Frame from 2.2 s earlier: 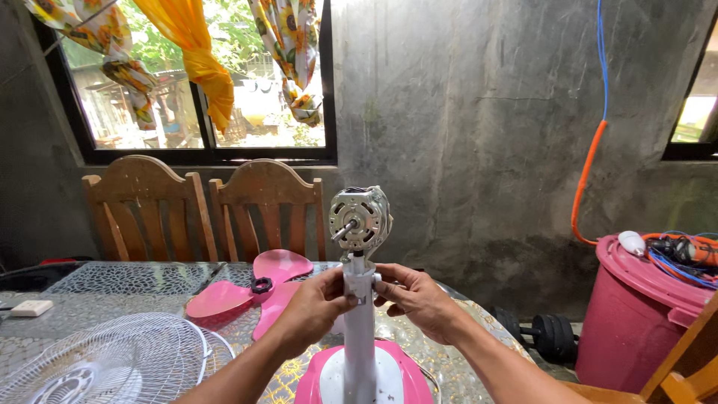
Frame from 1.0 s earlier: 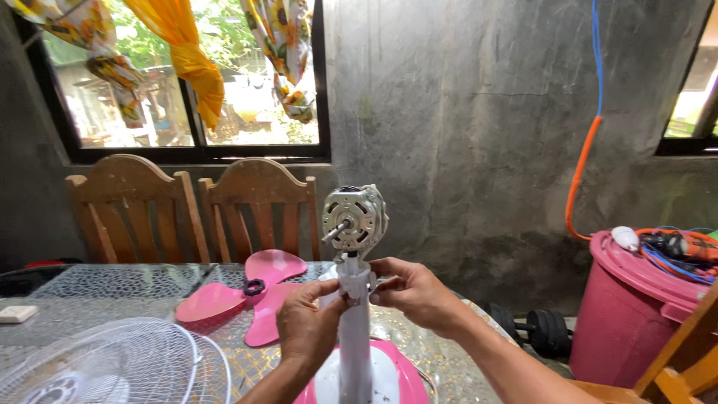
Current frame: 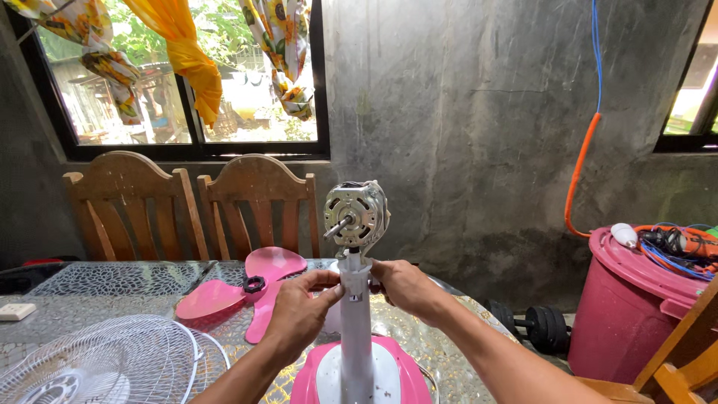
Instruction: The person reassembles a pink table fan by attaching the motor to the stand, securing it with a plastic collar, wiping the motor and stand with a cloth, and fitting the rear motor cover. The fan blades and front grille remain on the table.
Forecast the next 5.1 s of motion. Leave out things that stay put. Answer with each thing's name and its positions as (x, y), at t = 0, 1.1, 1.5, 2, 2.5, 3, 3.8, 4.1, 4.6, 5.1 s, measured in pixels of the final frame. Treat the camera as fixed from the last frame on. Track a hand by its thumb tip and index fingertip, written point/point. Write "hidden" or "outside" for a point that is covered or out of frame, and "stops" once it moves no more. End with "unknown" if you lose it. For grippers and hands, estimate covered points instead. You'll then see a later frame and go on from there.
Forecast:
left hand: (344, 287)/(345, 283) (355, 299)/(341, 290) (358, 300)/(343, 281) (375, 264)/(367, 261) (369, 266)/(361, 258) (363, 259)/(364, 261) (365, 260)/(362, 254) (363, 261)/(362, 246) (362, 267)/(363, 246) (354, 268)/(349, 249)
right hand: (369, 263)/(363, 288) (369, 267)/(365, 292) (374, 266)/(381, 289) (368, 289)/(369, 273) (369, 287)/(372, 275) (373, 278)/(364, 265) (367, 266)/(361, 267) stops

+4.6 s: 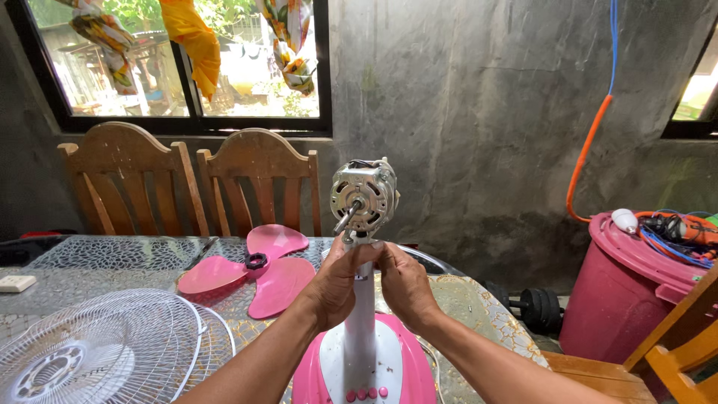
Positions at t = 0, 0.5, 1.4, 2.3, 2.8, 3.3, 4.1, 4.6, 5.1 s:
pink and white fan stand with motor: (361, 294) (358, 298) (367, 317) stops
left hand: (379, 248)/(376, 227) (368, 249)/(361, 230) outside outside/(273, 373) outside outside outside outside (311, 306)/(313, 309)
right hand: (379, 244)/(370, 254) (377, 245)/(370, 251) (360, 326)/(390, 293) (326, 399)/(346, 330) outside/(243, 397) outside outside outside (301, 354)/(299, 363)

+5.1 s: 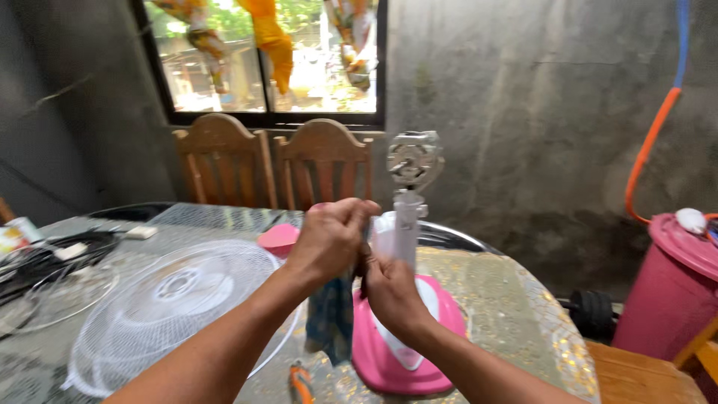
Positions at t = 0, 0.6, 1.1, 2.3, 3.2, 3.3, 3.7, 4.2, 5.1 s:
pink and white fan stand with motor: (405, 251) (411, 256) (407, 247) (396, 281) (392, 231) (393, 231) (401, 238) (403, 239) (408, 237)
blue and white checkered cloth: (333, 309) (398, 200) (383, 207) (400, 208) (404, 239) (416, 241) (431, 163) (429, 170) (397, 218)
left hand: (376, 205)/(375, 216) (399, 125)/(395, 123) (413, 129)/(408, 126) (415, 142)/(402, 134) (411, 136)/(406, 131) (401, 129)/(404, 131) (382, 141)/(397, 156) (390, 143)/(408, 160) (380, 186)/(395, 204)
right hand: (362, 257)/(358, 270) (405, 156)/(386, 155) (384, 152)/(377, 159) (398, 160)/(388, 173) (421, 183)/(407, 188) (435, 187)/(423, 193) (414, 151)/(402, 164) (397, 163)/(397, 163) (400, 213)/(404, 216)

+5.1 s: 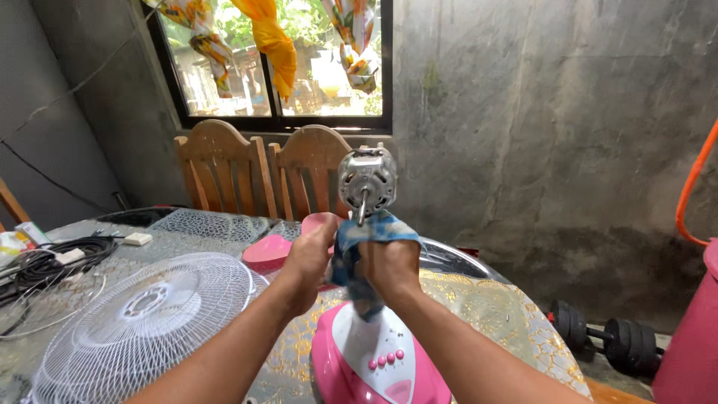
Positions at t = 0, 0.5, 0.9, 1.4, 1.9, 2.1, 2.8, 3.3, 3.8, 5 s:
blue and white checkered cloth: (365, 245) (392, 266) (359, 270) (373, 305) (366, 349) (378, 362) (384, 399) (355, 376) (363, 402) (313, 312)
left hand: (329, 215)/(354, 233) (329, 258)/(327, 263) (330, 289)/(325, 276) (305, 303)/(303, 292) (324, 330)/(319, 319) (340, 365)/(336, 335) (352, 403)/outside (352, 377)/(352, 373) (346, 366)/(342, 360) (324, 295)/(316, 281)
right hand: (357, 244)/(363, 247) (389, 264)/(389, 248) (352, 270)/(352, 271) (360, 316)/(360, 303) (360, 359)/(391, 327) (369, 377)/(398, 343) outside/(400, 396) (346, 347)/(348, 325) (346, 357)/(359, 351) (325, 364)/(327, 361)

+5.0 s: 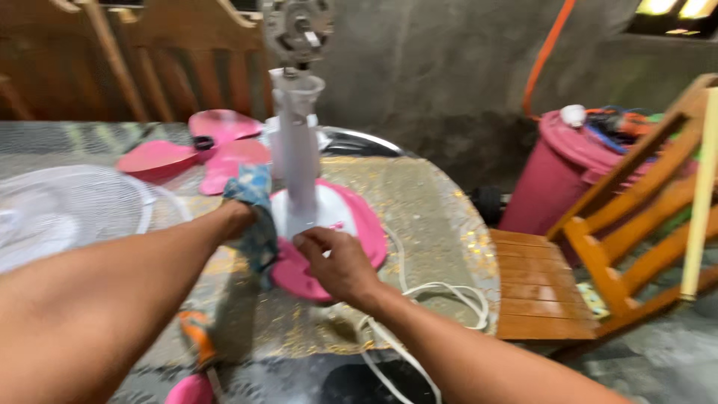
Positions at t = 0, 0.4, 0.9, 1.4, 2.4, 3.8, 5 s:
blue and white checkered cloth: (254, 213) (268, 232) (289, 255) (349, 247) (315, 175) (343, 92) (305, 215)
left hand: (264, 193)/(249, 183) (287, 252)/(280, 214) (325, 264)/(300, 235) (343, 219)/(353, 235) (320, 105)/(320, 130) (272, 10)/(311, 42) (254, 141)/(258, 156)
right hand: (297, 239)/(295, 240) (316, 251)/(331, 236) (338, 244)/(345, 228) (339, 220)/(322, 236) (324, 142)/(310, 155) (353, 62)/(341, 58) (308, 166)/(298, 186)

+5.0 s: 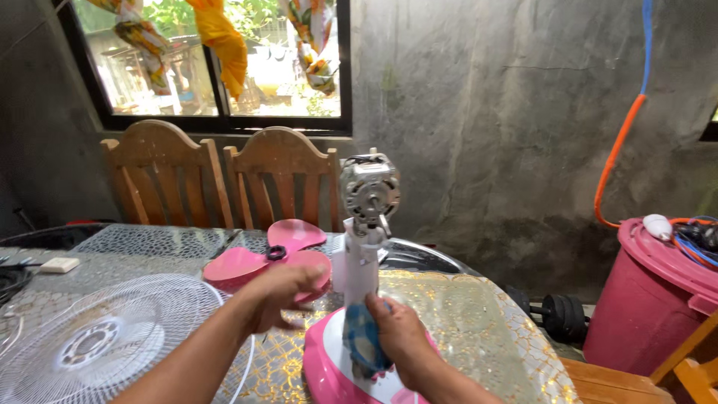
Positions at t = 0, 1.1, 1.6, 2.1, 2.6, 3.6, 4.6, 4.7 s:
pink and white fan stand with motor: (361, 276) (372, 285) (372, 287) stops
blue and white checkered cloth: (363, 339) outside outside outside outside outside hidden hidden
left hand: (323, 270)/(324, 277) (326, 321)/(297, 290) (313, 320)/(301, 298) outside/(275, 402) outside outside (364, 281)/(352, 298) (356, 272)/(349, 292)
right hand: (369, 296)/(359, 313) (363, 295)/(363, 322) (395, 267)/(397, 276) (391, 268)/(395, 269) (308, 353)/(318, 340) outside (400, 288)/(409, 278) (401, 282)/(409, 273)

